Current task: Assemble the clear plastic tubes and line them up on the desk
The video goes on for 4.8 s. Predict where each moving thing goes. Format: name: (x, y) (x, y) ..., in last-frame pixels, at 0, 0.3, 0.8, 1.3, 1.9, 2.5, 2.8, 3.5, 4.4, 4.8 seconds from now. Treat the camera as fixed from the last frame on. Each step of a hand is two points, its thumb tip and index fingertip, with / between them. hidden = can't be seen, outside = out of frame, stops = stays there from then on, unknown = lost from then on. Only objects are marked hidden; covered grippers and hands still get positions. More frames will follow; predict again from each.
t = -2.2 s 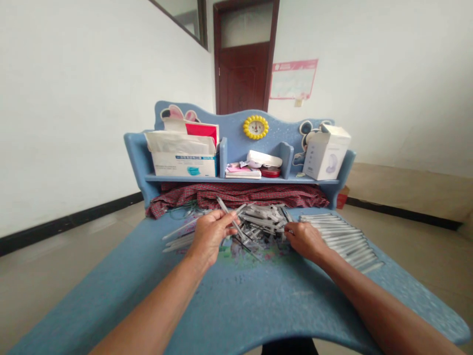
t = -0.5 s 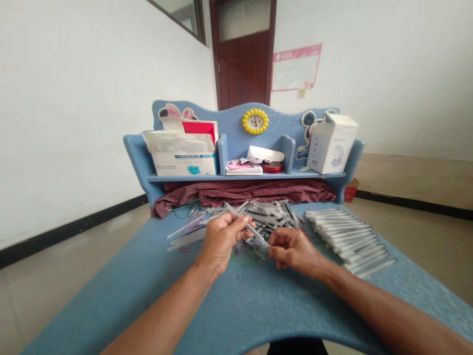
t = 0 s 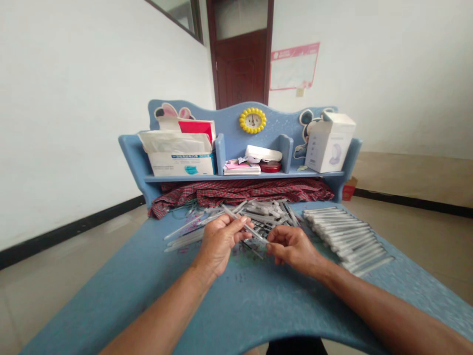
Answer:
clear plastic tube with gray core: (248, 228) (249, 228) (255, 230) (257, 231) (273, 231) (269, 261) (302, 244) (382, 274) (370, 270) (370, 270)
left hand: (249, 219)/(249, 221) (250, 223)/(247, 223) (254, 227)/(251, 232) (258, 230)/(254, 234) (252, 215)/(247, 225) (269, 235)/(256, 249) (265, 227)/(262, 247) (266, 235)/(260, 250) (255, 227)/(252, 241) (243, 224)/(239, 234)
right hand: (266, 248)/(270, 249) (267, 246)/(269, 247) (273, 244)/(268, 246) (274, 246)/(270, 248) (268, 258)/(266, 245) (262, 263)/(253, 260) (301, 237)/(296, 239) (389, 272)/(374, 279) (297, 238)/(297, 237) (276, 224)/(276, 221)

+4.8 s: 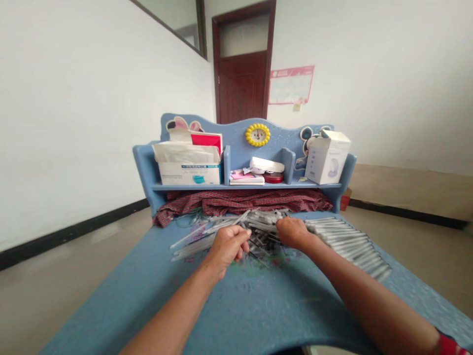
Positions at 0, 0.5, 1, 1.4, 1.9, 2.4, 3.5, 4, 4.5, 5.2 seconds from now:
clear plastic tube with dark tip: hidden hidden hidden (262, 240) (268, 234) (266, 235) (255, 239) (244, 235) hidden hidden
left hand: (253, 232)/(249, 242) (259, 242)/(265, 234) (256, 241)/(258, 242) (257, 245)/(259, 246) (262, 241)/(265, 244) (267, 239)/(268, 246) (257, 240)/(257, 245) (243, 240)/(243, 244) (231, 242)/(231, 244) (233, 249)/(233, 252)
right hand: (282, 232)/(281, 230) (269, 239)/(269, 241) (289, 239)/(284, 240) (290, 240)/(285, 241) (276, 228)/(274, 227) (275, 226)/(271, 224) (277, 246)/(281, 251) (283, 236)/(282, 242) stops

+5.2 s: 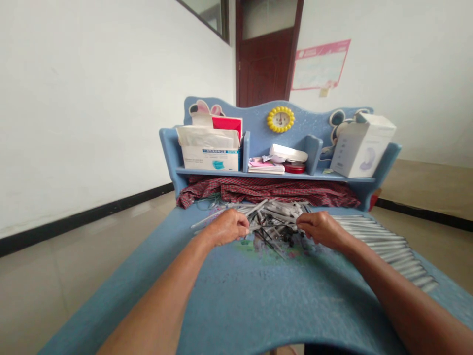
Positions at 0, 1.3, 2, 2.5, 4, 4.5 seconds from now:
left hand: (249, 233)/(249, 236) (277, 237)/(276, 235) (277, 242)/(276, 241) (276, 246)/(276, 246) (275, 247)/(275, 251) (275, 246)/(275, 247)
right hand: (301, 225)/(301, 234) (297, 244)/(292, 246) (293, 238)/(293, 234) (290, 242)/(290, 239) (286, 240)/(294, 250) (287, 237)/(292, 241)

